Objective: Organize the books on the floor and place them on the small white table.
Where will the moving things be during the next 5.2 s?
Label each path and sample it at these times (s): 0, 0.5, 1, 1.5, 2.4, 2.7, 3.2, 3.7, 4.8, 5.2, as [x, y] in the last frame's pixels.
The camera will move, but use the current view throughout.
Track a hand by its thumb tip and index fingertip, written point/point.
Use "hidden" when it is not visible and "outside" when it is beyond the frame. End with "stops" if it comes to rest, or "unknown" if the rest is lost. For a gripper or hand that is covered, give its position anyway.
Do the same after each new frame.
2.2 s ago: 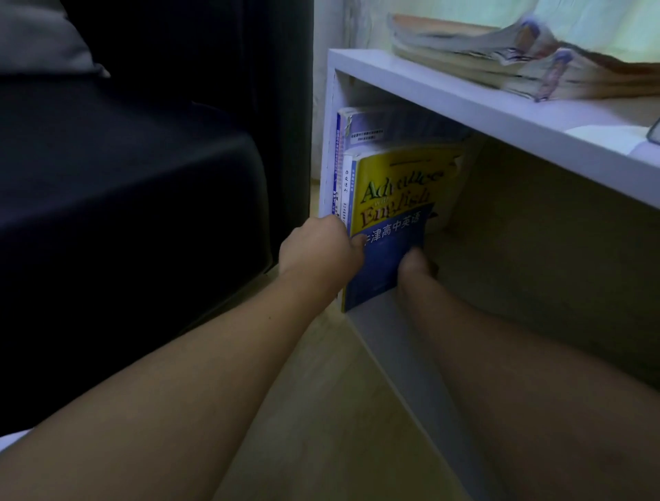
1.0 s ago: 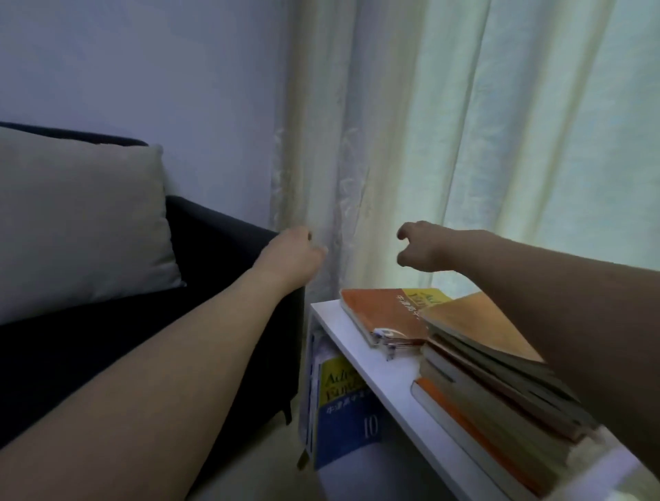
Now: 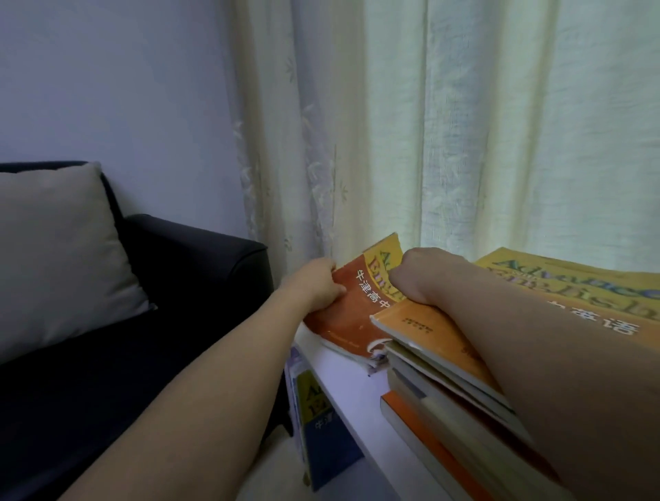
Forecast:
yellow and rust-brown English textbook 6: [366, 300] [238, 327] outside outside [330, 470] [336, 414] [347, 404] [338, 412] [342, 433] [342, 433]
left hand: [347, 286]/[336, 277] [165, 288]/[190, 277] outside outside [290, 453]/[298, 448] [303, 421]/[306, 414] [305, 419]/[297, 417] [294, 435]/[281, 432] [344, 319]/[315, 301] [345, 333]/[315, 307]
right hand: [397, 269]/[403, 279] [255, 202]/[266, 237] [296, 447]/[297, 458] [338, 443]/[332, 456] [377, 423]/[396, 423] [363, 457]/[364, 458] [371, 421]/[377, 425] [363, 428]/[366, 427] [294, 449]/[299, 446] [310, 459]/[314, 444]

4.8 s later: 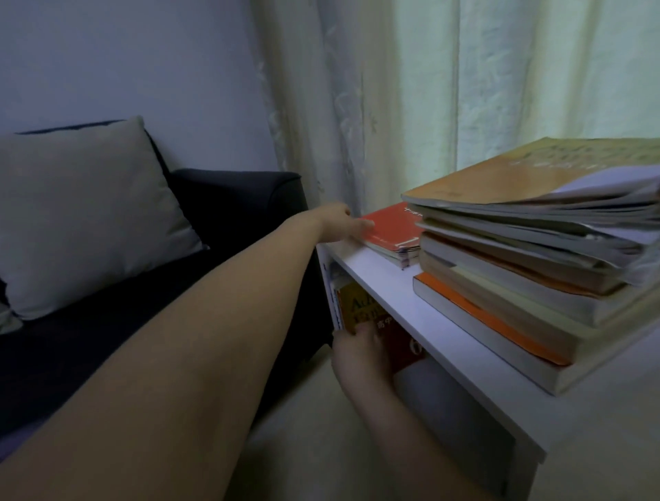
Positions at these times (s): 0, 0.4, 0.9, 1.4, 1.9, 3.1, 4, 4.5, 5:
yellow and red English textbook 11: [397, 225] [397, 227] [312, 274] [299, 410] [376, 352] [381, 322] [369, 341] stops
yellow and light blue English textbook 9: hidden hidden [406, 230] [406, 230] [406, 230] [406, 230] [406, 230] [401, 226] [315, 270]
left hand: [380, 225]/[351, 217] [381, 239]/[352, 223] [272, 333]/[267, 317] [258, 392]/[269, 387] [334, 340]/[339, 347] [353, 330]/[348, 336] [332, 227]/[321, 225] [366, 233]/[352, 236] [263, 324]/[266, 309]
right hand: [342, 330]/[345, 334] [356, 344]/[358, 336] [313, 335]/[324, 305] [341, 402]/[325, 383] [412, 346]/[426, 345] [394, 340]/[410, 339] [356, 311]/[356, 311] [368, 318]/[367, 316] [285, 328]/[321, 295]

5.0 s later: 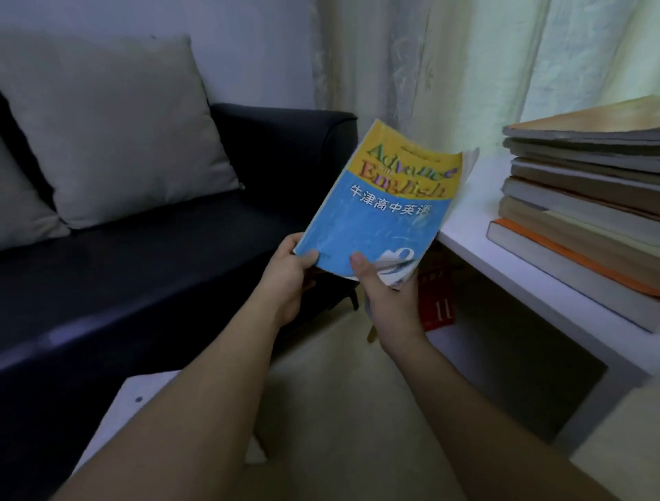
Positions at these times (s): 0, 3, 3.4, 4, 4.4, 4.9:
yellow and light blue English textbook 9: [384, 205] [413, 274] [420, 277] [429, 291] stops
yellow and orange English textbook 5: [598, 119] [598, 119] [598, 119] [598, 119] outside outside
left hand: [319, 254]/[323, 240] [395, 274]/[394, 233] [385, 269]/[385, 232] [334, 131]/[333, 116] [595, 96]/[522, 133] [551, 82]/[529, 74]

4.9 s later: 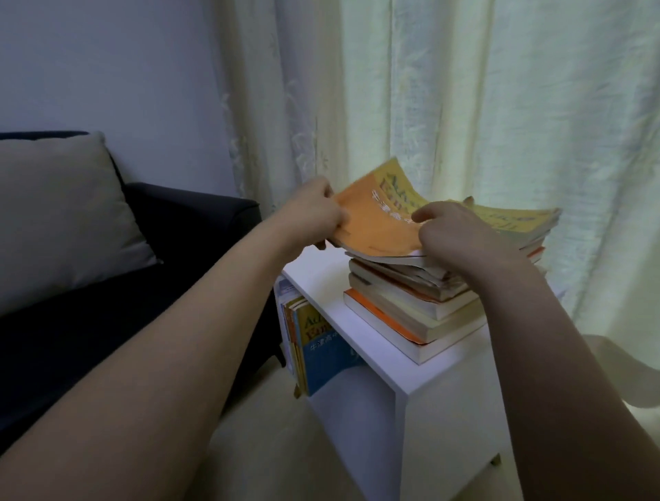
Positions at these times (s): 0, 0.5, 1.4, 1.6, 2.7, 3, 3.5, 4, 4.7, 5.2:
yellow and orange English textbook 5: [412, 217] [235, 273] [324, 338] [331, 335] [325, 334] [321, 346] stops
yellow and dark green English textbook 8: [516, 220] [516, 220] [516, 220] [516, 220] [516, 220] [516, 220] [516, 220] [462, 228] [240, 306] [276, 406]
left hand: [344, 213]/[335, 205] [218, 317]/[229, 301] [304, 339]/[304, 344] [302, 340]/[297, 344] [294, 327]/[291, 297] [262, 329]/[258, 301] [251, 201]/[255, 203] [398, 235]/[364, 239] [226, 299]/[241, 288] [248, 377]/[251, 383]
right hand: [438, 235]/[416, 229] [284, 262]/[295, 228] [336, 343]/[354, 346] [330, 336]/[325, 341] [330, 336]/[342, 339] [303, 346]/[311, 339] [319, 202]/[308, 188] [431, 248]/[421, 242] [283, 260]/[280, 252] [317, 369]/[319, 363]

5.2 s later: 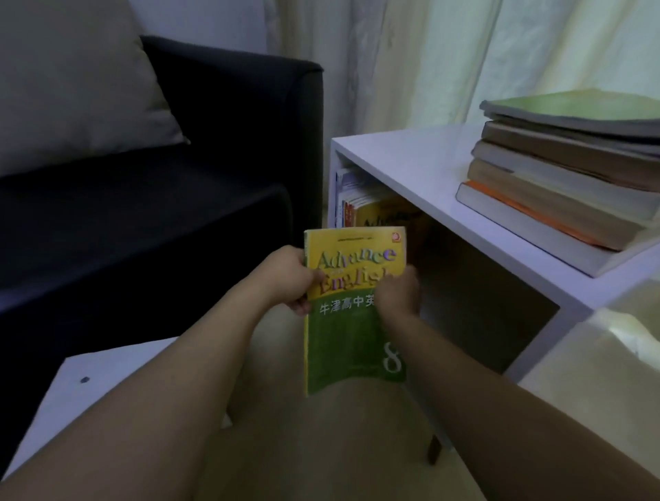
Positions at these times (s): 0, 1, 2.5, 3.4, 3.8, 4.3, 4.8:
yellow and dark green English textbook 8: [356, 308] [386, 244] [403, 258] stops
yellow and light green English textbook 7: [577, 106] hidden [639, 119] [360, 136] [333, 312] [363, 277] [387, 251]
left hand: [320, 273]/[322, 281] [363, 229]/[356, 200] [555, 74]/[492, 109] [330, 194]/[343, 176] [286, 288]/[282, 300] unknown
right hand: [391, 276]/[391, 271] [384, 256]/[387, 266] outside/[652, 46] [442, 79]/[470, 31] [374, 290]/[377, 287] unknown

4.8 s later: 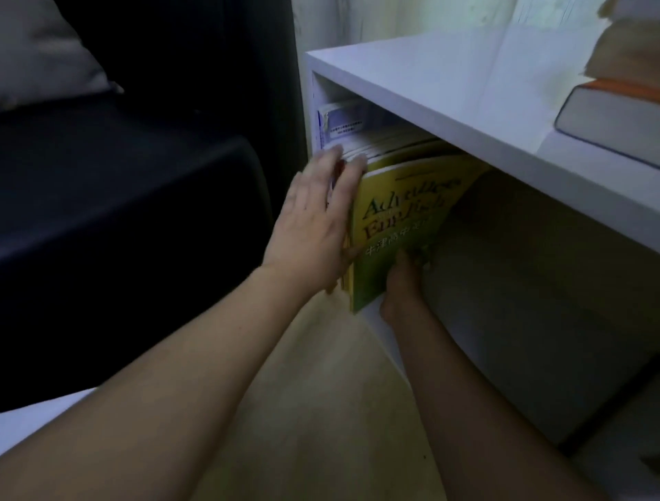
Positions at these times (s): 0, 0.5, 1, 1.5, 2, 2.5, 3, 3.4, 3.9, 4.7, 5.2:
yellow and light green English textbook 7: [400, 227] [402, 221] [413, 243] stops
brown math textbook: outside outside outside outside outside outside hidden [311, 296] [417, 257] [407, 230] [464, 267]
left hand: [369, 248]/[353, 158] [367, 225]/[366, 158] [333, 184]/[321, 138] unknown
right hand: [402, 256]/[391, 257] [396, 246]/[412, 244] [372, 240]/[386, 222] unknown

